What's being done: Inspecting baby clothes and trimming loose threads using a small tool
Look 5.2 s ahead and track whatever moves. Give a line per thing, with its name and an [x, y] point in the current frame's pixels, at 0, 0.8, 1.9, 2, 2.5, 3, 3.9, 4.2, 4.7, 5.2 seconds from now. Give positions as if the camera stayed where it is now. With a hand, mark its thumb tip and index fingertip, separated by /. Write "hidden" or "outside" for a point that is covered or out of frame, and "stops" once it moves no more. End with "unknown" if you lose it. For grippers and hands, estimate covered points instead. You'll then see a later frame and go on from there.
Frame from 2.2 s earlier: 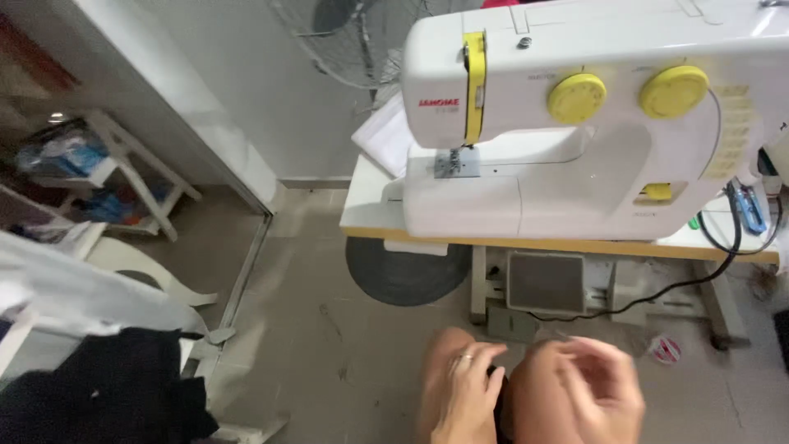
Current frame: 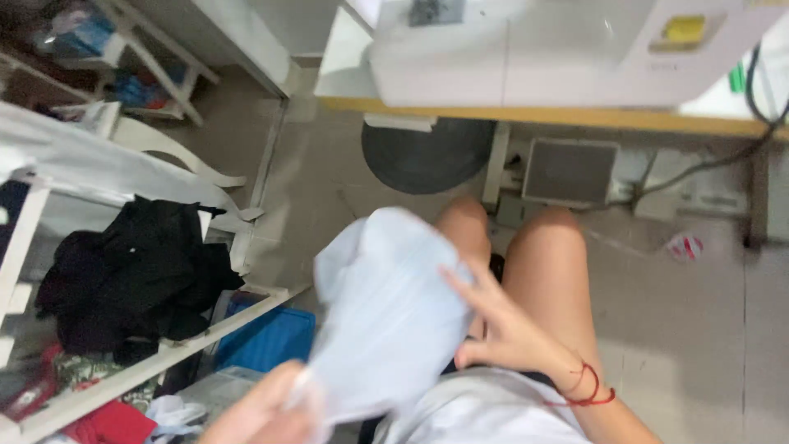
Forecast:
white plastic bag of baby clothes: [385, 308] [459, 320] [463, 322] [468, 316] [462, 317] [485, 315] [428, 292] [434, 294] [456, 287] [450, 289]
light blue patterned baby garment: hidden hidden hidden hidden hidden hidden hidden [384, 320] [384, 320] [422, 306]
left hand: [292, 366]/[324, 382] [413, 443]/[483, 420] [358, 300]/[379, 280] [384, 312]/[402, 284] [367, 356]/[359, 316] [418, 347]/[424, 322] [364, 335]/[388, 307] [369, 314]/[389, 283] [394, 311]/[418, 264] [397, 315]/[412, 253]
right hand: [458, 362]/[440, 271] [485, 342]/[479, 364] [568, 404]/[565, 409] [548, 387]/[552, 385] [503, 332]/[504, 314] [528, 341]/[515, 331] [407, 315]/[420, 314] [480, 302]/[474, 268] [460, 325]/[444, 311] [399, 361]/[388, 353]

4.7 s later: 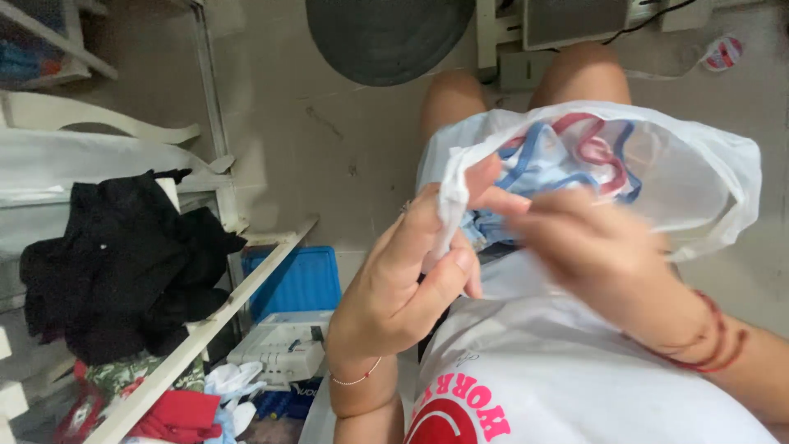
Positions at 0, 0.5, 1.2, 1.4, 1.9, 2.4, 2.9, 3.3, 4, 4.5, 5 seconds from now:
white plastic bag of baby clothes: [579, 191] [577, 199] [578, 179] [581, 183] [590, 184] [555, 183] stops
light blue patterned baby garment: [485, 228] [520, 208] [563, 185] [553, 190] [564, 202] [590, 214] [703, 339] [566, 220] [570, 207] [587, 197] [583, 196]
left hand: [465, 253]/[487, 170] [477, 260]/[478, 155] [424, 196]/[405, 119] [408, 192]/[388, 117] [530, 208]/[523, 216] [539, 219]/[533, 182] [557, 330]/[513, 273] [512, 206]/[482, 161] [508, 183]/[473, 157] [535, 209]/[520, 204] [515, 218]/[499, 214]
right hand: [538, 233]/[513, 222] [454, 290]/[439, 285] [613, 177]/[601, 152] [580, 216]/[615, 174] [576, 245]/[601, 183] [583, 251]/[599, 193] [670, 331]/[697, 292] [621, 177]/[613, 123] [603, 169]/[621, 158] [668, 209]/[698, 209] [679, 203]/[693, 198]

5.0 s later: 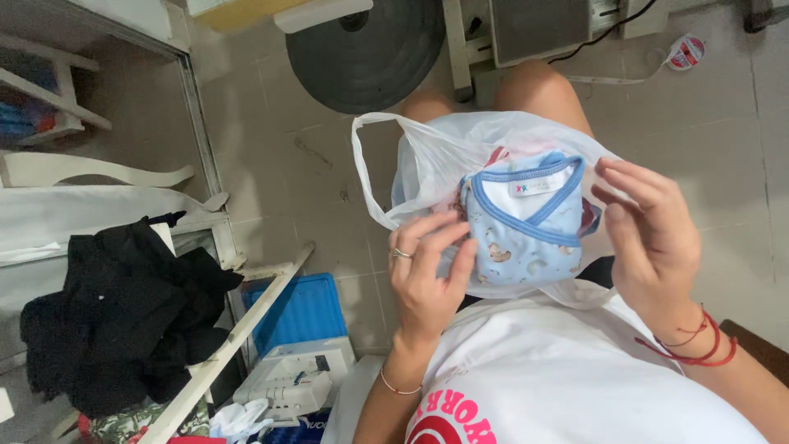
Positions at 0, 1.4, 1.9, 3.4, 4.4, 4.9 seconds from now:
light blue patterned baby garment: [524, 220] [530, 216] [533, 215] [533, 215] [570, 222] [557, 221]
left hand: [480, 238]/[466, 235] [470, 230]/[480, 230] [484, 227]/[469, 223] [488, 225]/[493, 193] [561, 176]/[557, 145] [552, 160]/[540, 179]
right hand: [634, 209]/[646, 203] [587, 215]/[609, 204] [589, 208]/[618, 211] [570, 215]/[585, 174] outside unknown

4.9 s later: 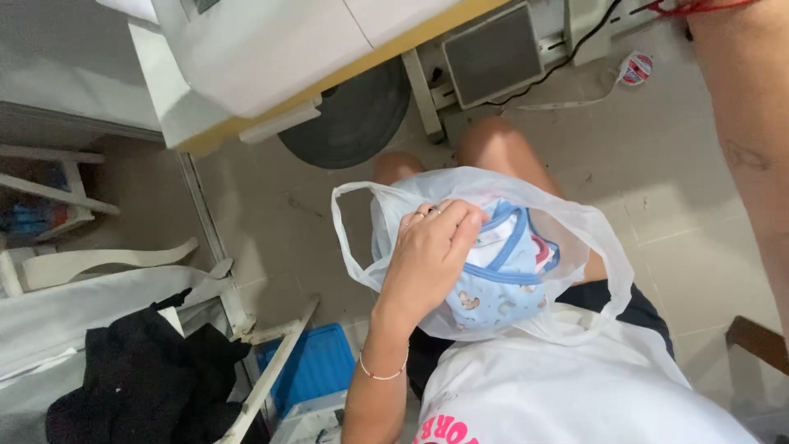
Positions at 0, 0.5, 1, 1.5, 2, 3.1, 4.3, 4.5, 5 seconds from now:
light blue patterned baby garment: [499, 269] [481, 265] [476, 258] stops
green seam ripper: hidden [723, 118] [524, 228] [503, 224] [503, 224] [509, 223] [511, 230] [514, 228] [509, 238]
left hand: [483, 218]/[481, 232] [455, 206]/[480, 219] [449, 231]/[456, 219] [450, 233]/[453, 217] [450, 236]/[452, 221] [460, 244]/[449, 208] [458, 240]/[449, 210] [457, 240]/[451, 212] [463, 246]/[438, 222]

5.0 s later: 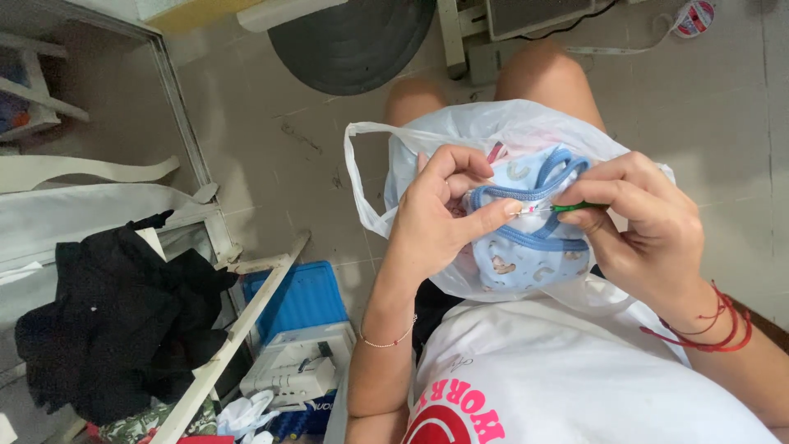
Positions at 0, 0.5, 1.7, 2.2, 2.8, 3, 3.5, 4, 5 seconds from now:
light blue patterned baby garment: [528, 226] [529, 222] [527, 224] [527, 224] [526, 225] [527, 223] [528, 224] [535, 223] [543, 223]
green seam ripper: [572, 207] [592, 195] [569, 201] [576, 199] [583, 200] [586, 196] [578, 194] [635, 170] [621, 182]
left hand: [514, 210]/[486, 177] [510, 206]/[482, 168] [510, 205]/[495, 159] [511, 206]/[500, 156] [507, 202]/[499, 156] [510, 208]/[499, 156] [517, 210]/[499, 160] [549, 218]/[520, 172] [557, 189]/[556, 183]
right hand: [567, 200]/[561, 202] [585, 200]/[578, 199] [581, 190]/[566, 197] [619, 184]/[577, 191] [583, 189]/[574, 196] [590, 186]/[580, 192] [612, 178]/[577, 187] [631, 159]/[629, 166] [630, 166]/[620, 175]

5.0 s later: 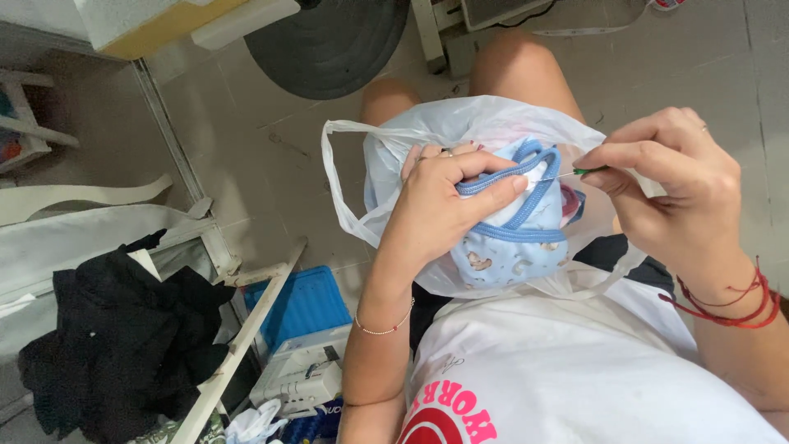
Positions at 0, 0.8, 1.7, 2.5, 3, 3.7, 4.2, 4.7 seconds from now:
green seam ripper: [586, 171] [584, 172] [584, 169] [600, 162] [586, 169] stops
right hand: [594, 155]/[583, 165] [585, 160]/[578, 166] [573, 167]/[574, 168] [594, 152]/[590, 159] [597, 148]/[582, 162] [586, 151]/[576, 165] [588, 149]/[575, 163] [567, 170]/[565, 172]

